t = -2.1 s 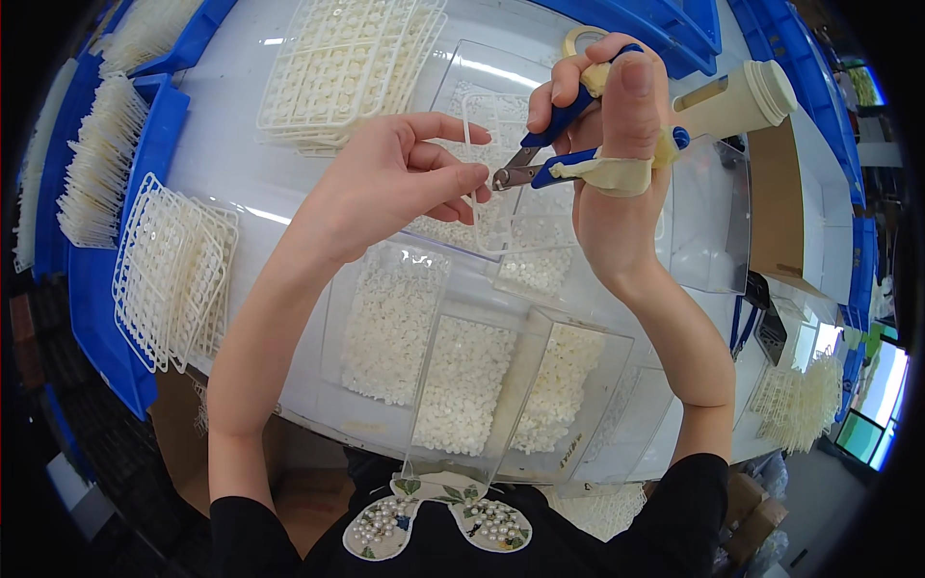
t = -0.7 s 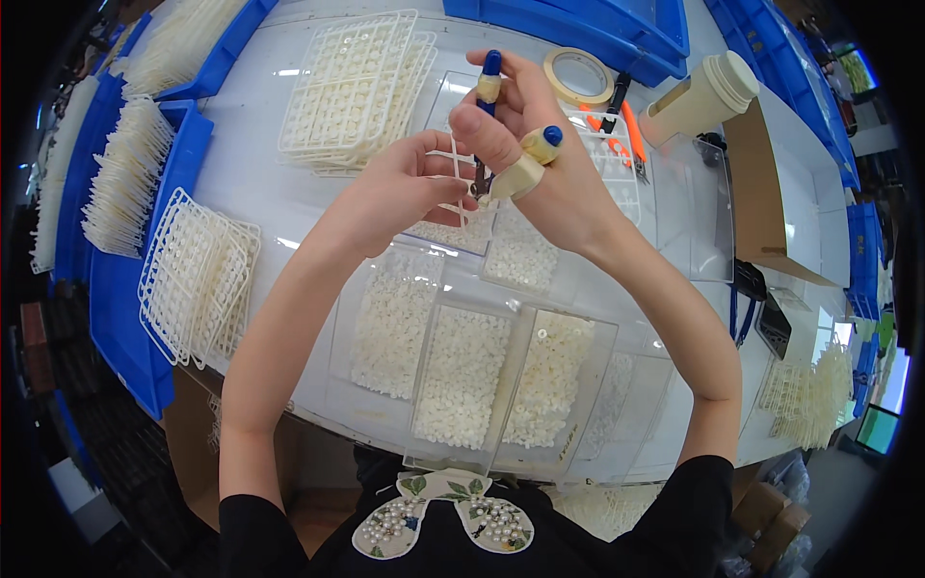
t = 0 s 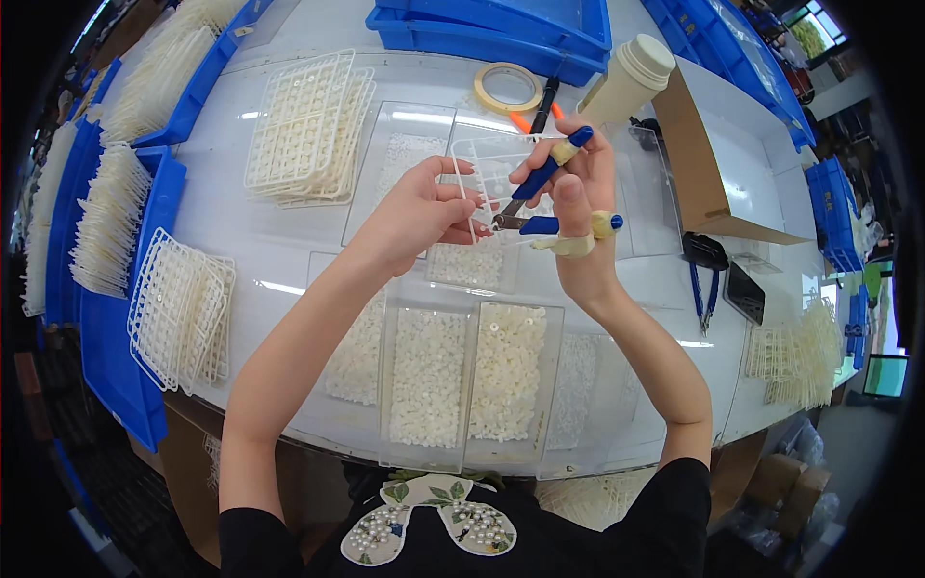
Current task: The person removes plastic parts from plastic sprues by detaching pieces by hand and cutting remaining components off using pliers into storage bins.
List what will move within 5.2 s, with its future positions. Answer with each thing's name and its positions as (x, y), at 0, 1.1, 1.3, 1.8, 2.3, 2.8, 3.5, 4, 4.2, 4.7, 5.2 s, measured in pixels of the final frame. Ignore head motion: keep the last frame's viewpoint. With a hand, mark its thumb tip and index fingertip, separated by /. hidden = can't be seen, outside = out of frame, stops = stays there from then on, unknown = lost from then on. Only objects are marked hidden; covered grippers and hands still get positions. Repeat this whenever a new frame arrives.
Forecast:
blue-handled cutting pliers: (542, 202) (539, 214) (541, 211) (558, 168) (334, 83) (306, 319) (398, 427) (389, 365) (399, 364) (384, 341) (371, 343)
white plastic sprue frame: (523, 188) (525, 184) (530, 180) (374, 150) (168, 306) stops
white plastic sprue frame: (301, 123) (301, 123) (301, 123) (301, 123) (297, 126) (253, 352) (291, 381) (271, 360) stops
left hand: (480, 197)/(473, 173) (487, 226)/(473, 171) (491, 228)/(476, 169) (297, 221)/(292, 183) (150, 374)/(141, 357) (221, 395)/(224, 348) (285, 398)/(286, 343) (272, 377)/(268, 323) (273, 389)/(265, 328) (277, 370)/(270, 324) (270, 379)/(266, 326)
right hand: (561, 173)/(563, 122) (537, 188)/(545, 154) (547, 180)/(556, 155) (490, 161)/(508, 82) (339, 105)/(331, 98) (309, 338)/(298, 327) (394, 434)/(374, 423) (356, 399)/(366, 374) (364, 400)/(388, 388) (357, 382)/(368, 350) (343, 377)/(358, 360)

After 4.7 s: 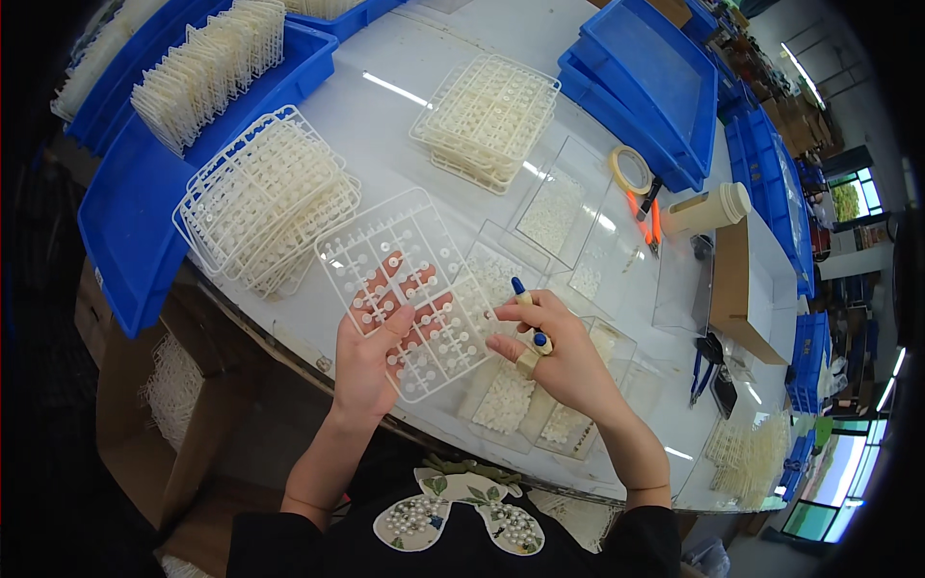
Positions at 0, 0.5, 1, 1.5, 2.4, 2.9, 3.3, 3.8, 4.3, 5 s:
blue-handled cutting pliers: (530, 318) (528, 315) (527, 318) (520, 317) (530, 325) (584, 386) (594, 396) (584, 400) (580, 398) (573, 404)
white plastic sprue frame: (408, 293) (414, 291) (413, 293) (415, 298) (421, 300) (497, 339) (517, 348) (510, 360) (504, 361) (501, 385)
left hand: (408, 307)/(400, 261) (410, 313)/(409, 261) (413, 314)/(411, 261) (414, 312)/(412, 263) (418, 318)/(415, 264) (483, 362)/(492, 307) (504, 375)/(515, 315) (504, 382)/(509, 333) (498, 384)/(503, 332) (494, 409)/(505, 364)
right hand: (493, 346)/(501, 322) (488, 336)/(498, 327) (490, 331)/(505, 337) (487, 333)/(499, 335) (494, 347)/(498, 329) (544, 396)/(552, 392) (558, 404)/(569, 405) (551, 416)/(560, 411) (546, 409)/(550, 397) (540, 436)/(547, 424)

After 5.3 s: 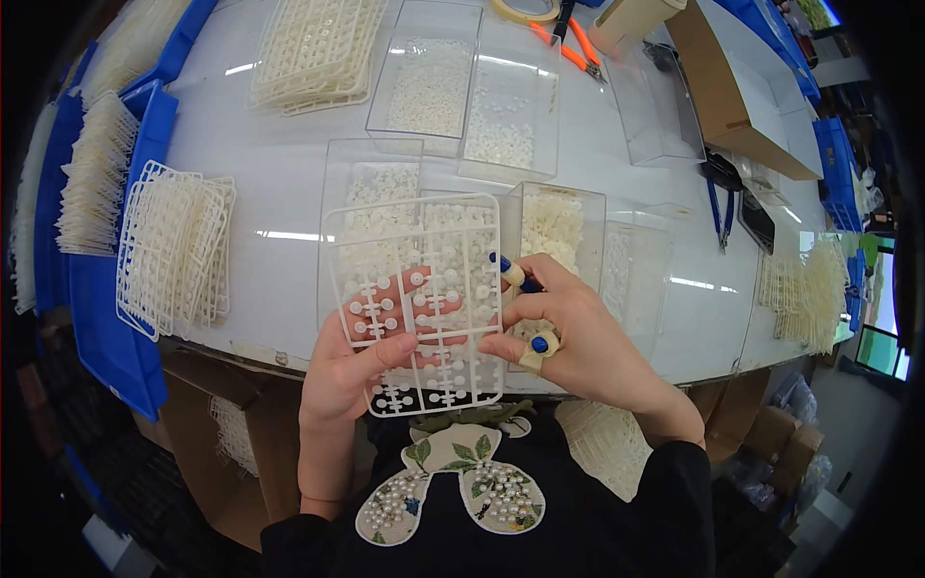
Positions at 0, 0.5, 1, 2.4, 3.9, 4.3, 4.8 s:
blue-handled cutting pliers: (526, 303) (528, 306) (665, 316) (675, 319) (723, 324) (738, 329) (711, 316)
white plastic sprue frame: (421, 306) (423, 300) (460, 297) (525, 312) (605, 319) (662, 321) (615, 227)
left hand: (417, 342)/(425, 281) (410, 333)/(413, 267) (449, 321)/(420, 239) (526, 335)/(501, 259) (608, 337)/(588, 267) (653, 332)/(655, 286) (597, 272)/(585, 212)
right hand: (495, 356)/(499, 330) (493, 355)/(494, 323) (701, 354)/(698, 214) (674, 410)/(698, 299) (762, 354)/(746, 311) (778, 338)/(769, 321) (708, 306)/(690, 290)

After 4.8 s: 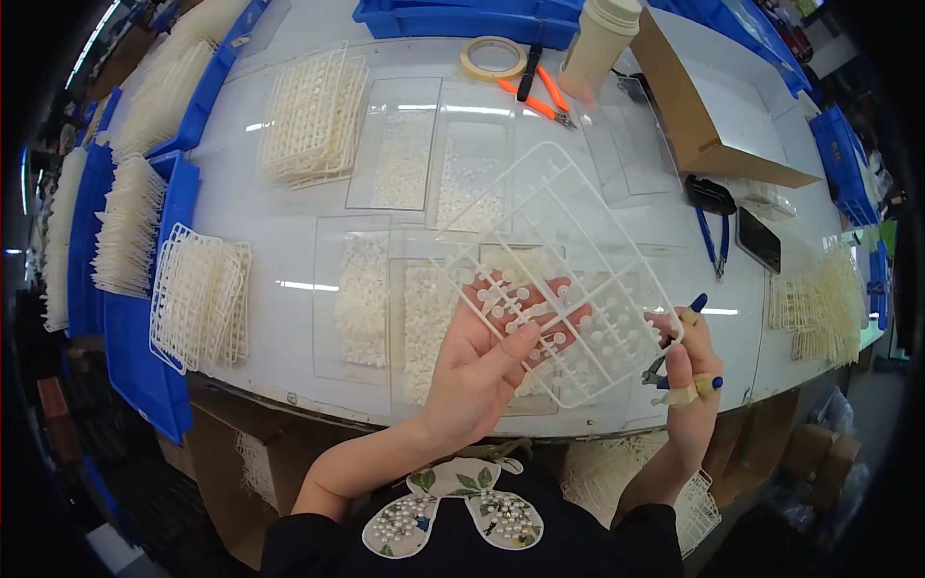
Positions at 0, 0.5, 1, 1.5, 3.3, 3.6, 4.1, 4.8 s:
blue-handled cutting pliers: (676, 354) (584, 142) (389, 83) (387, 95) (391, 106) (391, 102) (388, 105) (387, 111)
white plastic sprue frame: (561, 277) (460, 188) (454, 164) (431, 169) (430, 168) (429, 165) stops
left hand: (535, 324)/(531, 266) (348, 166)/(375, 148) (386, 132)/(402, 137) (382, 129)/(399, 143) (386, 132)/(399, 137) (389, 139)/(400, 136) (390, 140)/(399, 135) (389, 152)/(395, 129)
right hand: (670, 345)/(655, 329) (553, 126)/(554, 158) (371, 53)/(409, 6) (374, 67)/(405, 42) (376, 68)/(407, 49) (382, 64)/(412, 51) (374, 61)/(408, 48) (380, 67)/(408, 59)

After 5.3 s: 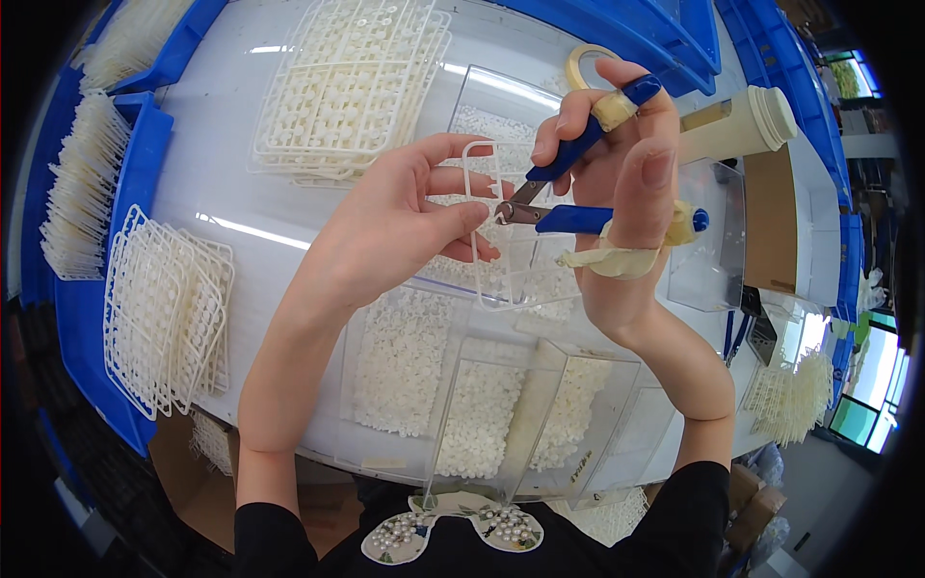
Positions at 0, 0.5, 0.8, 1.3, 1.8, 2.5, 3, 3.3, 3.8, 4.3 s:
blue-handled cutting pliers: (571, 188) (573, 205) (570, 211) (580, 219) (577, 221) (576, 231) (573, 232) (628, 241) (761, 370) (689, 320)
white plastic sprue frame: (535, 231) (535, 226) (535, 223) (537, 221) (537, 216) (537, 216) (537, 215) (552, 207) (630, 212) (637, 265)
right hand: (678, 134)/(593, 69) (644, 189)/(621, 105) (617, 183)/(625, 129) (695, 229)/(612, 113) (686, 218)/(613, 123) (688, 242)/(605, 117) (666, 236)/(601, 138) (692, 256)/(659, 116) (794, 479)/(829, 284) (718, 340)/(719, 241)

